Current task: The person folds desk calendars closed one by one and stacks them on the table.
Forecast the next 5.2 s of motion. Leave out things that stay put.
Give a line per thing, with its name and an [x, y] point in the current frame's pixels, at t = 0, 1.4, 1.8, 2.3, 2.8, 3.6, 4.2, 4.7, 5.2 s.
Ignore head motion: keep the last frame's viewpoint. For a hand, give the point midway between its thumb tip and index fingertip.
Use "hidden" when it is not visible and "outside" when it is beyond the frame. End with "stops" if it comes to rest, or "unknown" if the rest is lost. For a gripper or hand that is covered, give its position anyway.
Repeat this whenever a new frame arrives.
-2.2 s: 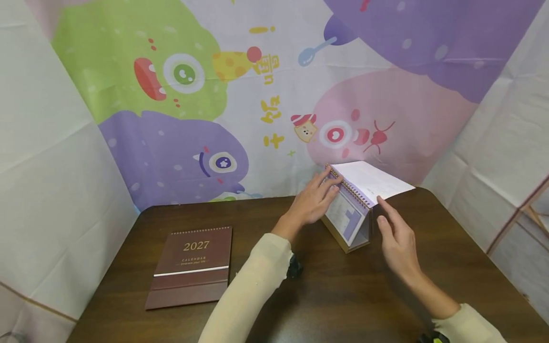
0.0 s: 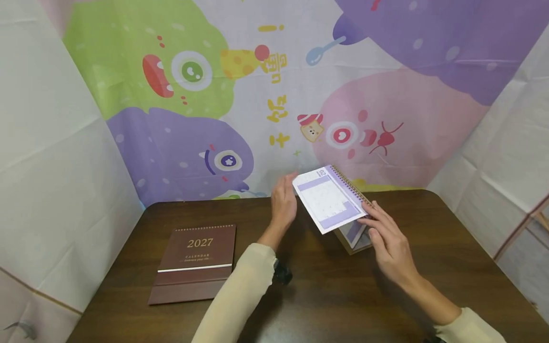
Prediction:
left hand: [289, 175] [326, 187] [332, 182] [337, 180] stops
right hand: [357, 222] [377, 216] [380, 219] [378, 223] [376, 223] [377, 223] [376, 221] [382, 215] [380, 212]

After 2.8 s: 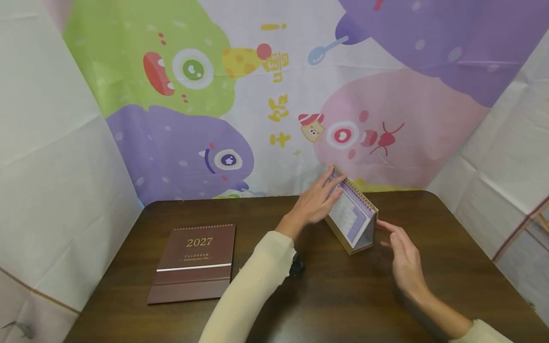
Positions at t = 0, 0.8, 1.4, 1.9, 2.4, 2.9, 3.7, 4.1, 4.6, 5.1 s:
left hand: [337, 182] [339, 182] [339, 182] [339, 182] [338, 182] [338, 182] [339, 183] [339, 183] [337, 182] [319, 166]
right hand: [377, 223] [377, 223] [376, 221] [382, 216] [380, 212] [381, 210] [379, 206] [375, 207] [368, 212] [364, 214]

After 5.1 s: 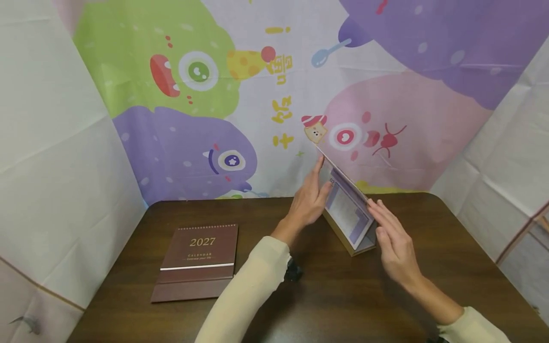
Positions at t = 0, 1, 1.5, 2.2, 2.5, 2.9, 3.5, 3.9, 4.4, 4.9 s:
left hand: [321, 167] [298, 181] [296, 192] [302, 200] [306, 204] [307, 204] [312, 184] [312, 183] [318, 185] [322, 186]
right hand: [367, 215] [360, 222] [359, 224] [359, 229] [359, 229] [359, 230] [373, 215] [367, 217] stops

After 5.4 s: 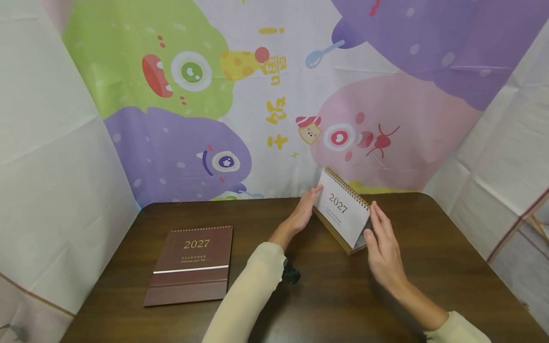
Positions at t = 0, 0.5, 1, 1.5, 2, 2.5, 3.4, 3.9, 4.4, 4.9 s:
left hand: [314, 187] [310, 188] [307, 192] [301, 187] [304, 184] [303, 185] [302, 193] stops
right hand: [361, 214] [364, 209] [367, 204] [366, 208] [362, 211] [363, 209] [366, 202] [368, 203] [363, 207] [366, 202]

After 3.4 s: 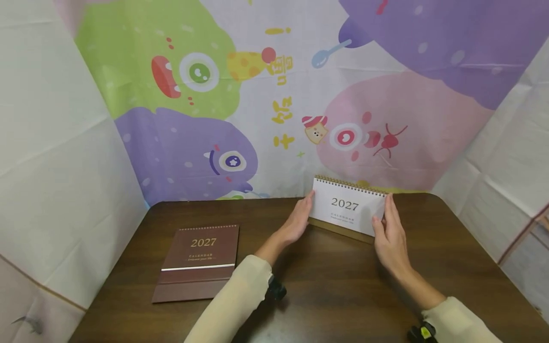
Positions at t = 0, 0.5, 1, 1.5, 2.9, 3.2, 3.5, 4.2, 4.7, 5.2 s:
white spiral desk calendar: [346, 210] [347, 210] [346, 209] [346, 209] [346, 209] [346, 209] [347, 209] [337, 210] [326, 210] [316, 210]
left hand: [308, 193] [306, 192] [306, 193] [305, 195] [303, 194] [304, 190] [305, 190] [295, 191] [286, 191] [275, 191]
right hand: [373, 202] [375, 203] [369, 207] [373, 202] [380, 196] [379, 192] [376, 193] [366, 193] [356, 195] [345, 195]

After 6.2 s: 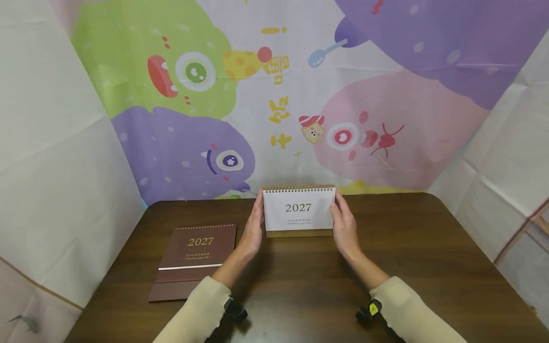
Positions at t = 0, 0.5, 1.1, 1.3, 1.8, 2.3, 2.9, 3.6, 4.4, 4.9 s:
white spiral desk calendar: [298, 211] [299, 211] [299, 211] [299, 210] [298, 211] [297, 212] [300, 216] [302, 216] [302, 220] [303, 225]

